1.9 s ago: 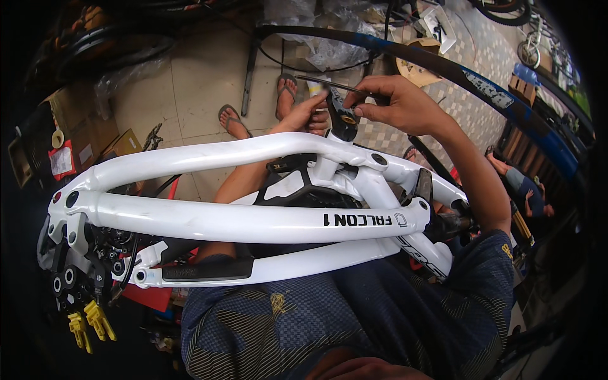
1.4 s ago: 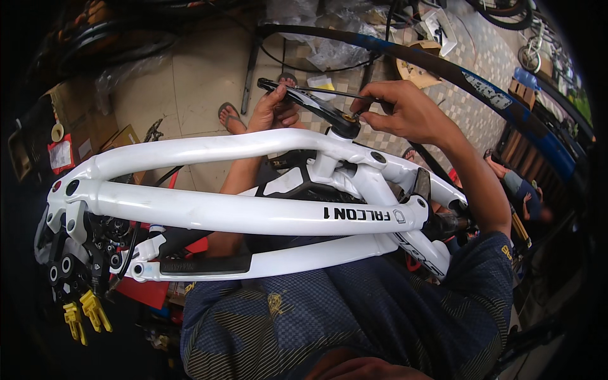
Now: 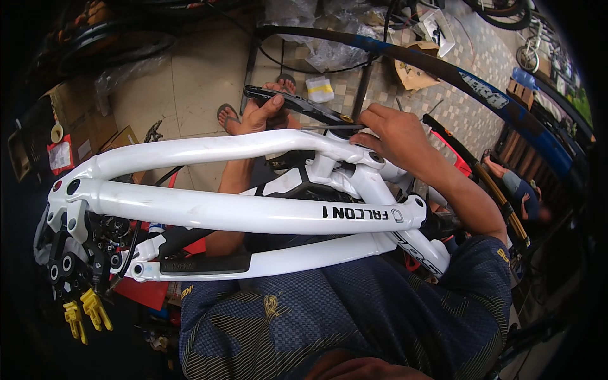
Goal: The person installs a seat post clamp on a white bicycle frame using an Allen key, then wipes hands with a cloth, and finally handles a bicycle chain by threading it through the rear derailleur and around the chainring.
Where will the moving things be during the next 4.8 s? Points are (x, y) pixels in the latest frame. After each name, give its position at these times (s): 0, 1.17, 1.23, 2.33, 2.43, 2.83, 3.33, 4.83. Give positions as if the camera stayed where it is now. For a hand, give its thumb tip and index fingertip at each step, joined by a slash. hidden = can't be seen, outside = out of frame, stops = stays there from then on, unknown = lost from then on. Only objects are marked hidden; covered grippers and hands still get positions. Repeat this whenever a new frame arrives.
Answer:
long metal Allen key: (334, 127) (332, 133) (333, 133) (348, 80) (351, 74) (421, 92) (287, 51) (258, 76)
black bicycle crank arm: (302, 105) (302, 108) (303, 108) (306, 106) (307, 105) (313, 103) (326, 107) (327, 111)
left hand: (278, 96)/(281, 91) (278, 96)/(279, 92) (278, 96)/(278, 92) (279, 93)/(283, 90) (280, 91)/(287, 90) (288, 85)/(285, 96) (307, 87)/(302, 97) (304, 105)/(299, 99)
right hand: (359, 139)/(365, 124) (361, 143)/(364, 132) (360, 144)/(363, 132) (399, 107)/(375, 102) (407, 113)/(378, 103) (381, 82)/(363, 68) (294, 73)/(283, 75) (270, 103)/(285, 85)

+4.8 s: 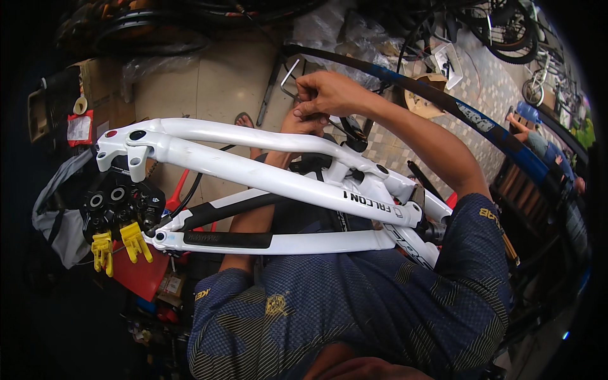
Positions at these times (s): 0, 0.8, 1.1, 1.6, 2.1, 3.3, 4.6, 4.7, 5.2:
long metal Allen key: (290, 89) (299, 91) (298, 90) (308, 93) (318, 99) (316, 102) (315, 110) (315, 110) (313, 99)
black bicycle crank arm: (344, 127) (344, 122) (344, 121) (346, 123) (350, 125) (353, 127) (356, 126) (356, 126) (362, 137)
left hand: (325, 120)/(322, 115) (325, 112)/(327, 112) (324, 113)/(327, 115) (329, 114)/(332, 113) (334, 116)/(333, 114) (336, 122)/(337, 122) (279, 147)/(281, 144) (274, 182)/(274, 176) (280, 221)/(285, 211)
right hand: (298, 113)/(312, 100) (296, 100)/(304, 92) (300, 99)/(301, 98) (302, 96)/(307, 94) (306, 98)/(319, 91) (287, 70)/(286, 78) (278, 67)/(275, 98) (275, 69)/(275, 99) (288, 69)/(289, 93)

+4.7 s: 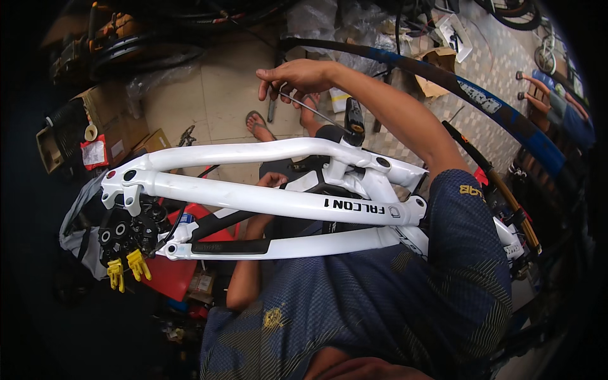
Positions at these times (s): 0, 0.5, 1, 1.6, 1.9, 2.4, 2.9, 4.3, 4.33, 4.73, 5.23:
long metal Allen key: (308, 107) (309, 94) (317, 95) (319, 100) (323, 104) (323, 96) (324, 88) (311, 99) (315, 98) (386, 124) (372, 146)
black bicycle crank arm: (353, 119) (360, 130) (367, 128) (362, 130) (355, 133) (354, 136) (360, 131) (379, 135) (379, 135) (379, 135) (375, 141)
left hand: (282, 181)/(283, 175) (287, 222)/(291, 212) (275, 211)/(273, 214) (288, 209)/(276, 205) (289, 209)/(280, 207) (290, 209)/(277, 205) (277, 206)/(269, 196) (292, 103)/(299, 80) (289, 111)/(295, 90) (266, 179)/(276, 167) (262, 192)/(272, 177)
right hand: (258, 74)/(266, 101) (278, 68)/(284, 91) (284, 53)/(288, 76) (264, 90)/(287, 92) (274, 102)/(289, 93) (281, 104)/(288, 93) (269, 62)/(279, 57) (308, 96)/(304, 85) (312, 95)/(309, 84) (368, 122)/(362, 110) (364, 146)/(361, 137)

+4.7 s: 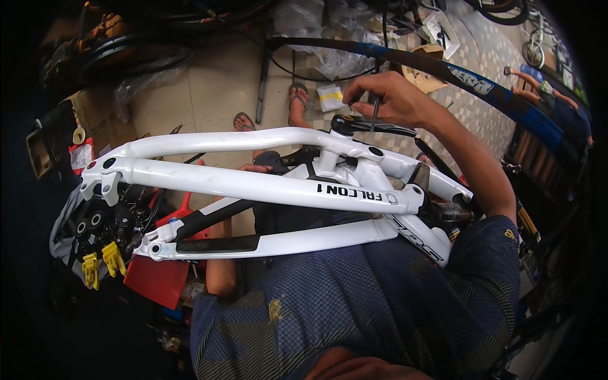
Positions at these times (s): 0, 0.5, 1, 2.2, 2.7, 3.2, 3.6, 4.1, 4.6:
long metal Allen key: (375, 112) (362, 136) (359, 134) (285, 67) (281, 103) (289, 106) stops
black bicycle crank arm: (371, 125) (365, 131) (366, 131) (377, 141) (362, 143) stops
left hand: (253, 177)/(263, 165) (250, 190)/(260, 175) (294, 222)/(289, 217) (294, 155)/(293, 152) (297, 119)/(303, 111) (300, 115)/(306, 106) (306, 116)/(309, 109) (306, 110)/(309, 106) (303, 109)/(307, 101)
right hand: (357, 110)/(350, 99) (354, 137)/(351, 128) (350, 134)/(347, 125) (244, 58)/(244, 69) (224, 107)/(236, 114) (230, 118)/(241, 119) (244, 110)/(256, 109) (270, 106)/(274, 103) (272, 103)/(275, 103)

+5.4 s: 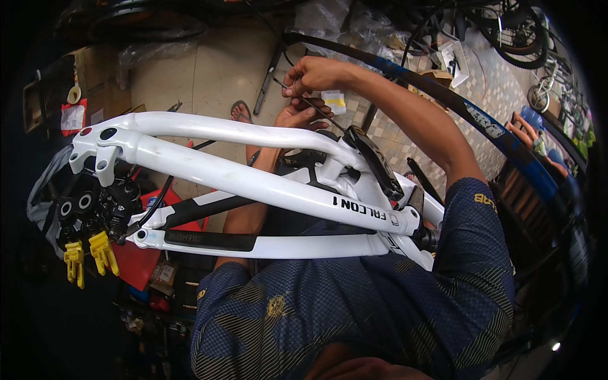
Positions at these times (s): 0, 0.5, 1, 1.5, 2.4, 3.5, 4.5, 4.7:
black bicycle crank arm: (374, 161) (374, 161) (374, 161) (374, 161) (374, 161) (348, 151) (374, 165) (374, 165)
left hand: (312, 109)/(318, 100) (311, 105)/(319, 101) (314, 104)/(318, 97) (315, 107)/(320, 105) (317, 108)/(322, 110) (306, 105)/(313, 105) (278, 188)/(288, 183) (277, 188)/(288, 182)
right hand: (285, 97)/(290, 95) (284, 91)/(287, 92) (285, 91)/(290, 91) (278, 68)/(278, 82) (277, 71)/(280, 77) (283, 68)/(276, 64) (265, 91)/(258, 92) (263, 99)/(256, 96)

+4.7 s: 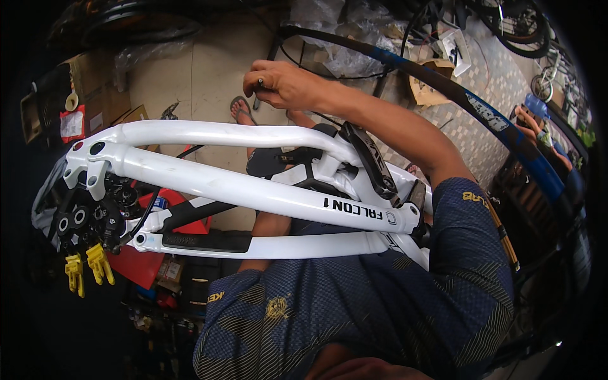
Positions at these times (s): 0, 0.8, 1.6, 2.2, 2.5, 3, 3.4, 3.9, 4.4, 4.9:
long metal Allen key: (304, 106) (299, 96) (299, 97) (310, 91) (316, 60) (423, 94) (418, 104) (409, 114) (402, 129) (398, 138)
black bicycle crank arm: (371, 161) (362, 160) (371, 163) (380, 160) (382, 154) (366, 129) stops
left hand: (275, 185)/(287, 178) (273, 185)/(284, 178) (272, 176)/(285, 168) (273, 155)/(288, 147) (273, 130)/(290, 123) (237, 185)/(250, 173) (252, 211)/(259, 190) (274, 222)/(261, 196) (286, 213)/(270, 199) (282, 205)/(274, 199)
right hand: (256, 97)/(249, 93) (257, 65)/(257, 93) (241, 103)/(261, 109) (266, 52)/(265, 74) (275, 25)/(277, 48) (375, 138)/(382, 131) (383, 161)/(389, 155) (386, 162)/(386, 156) (393, 147)/(402, 125) (392, 153)/(406, 130)

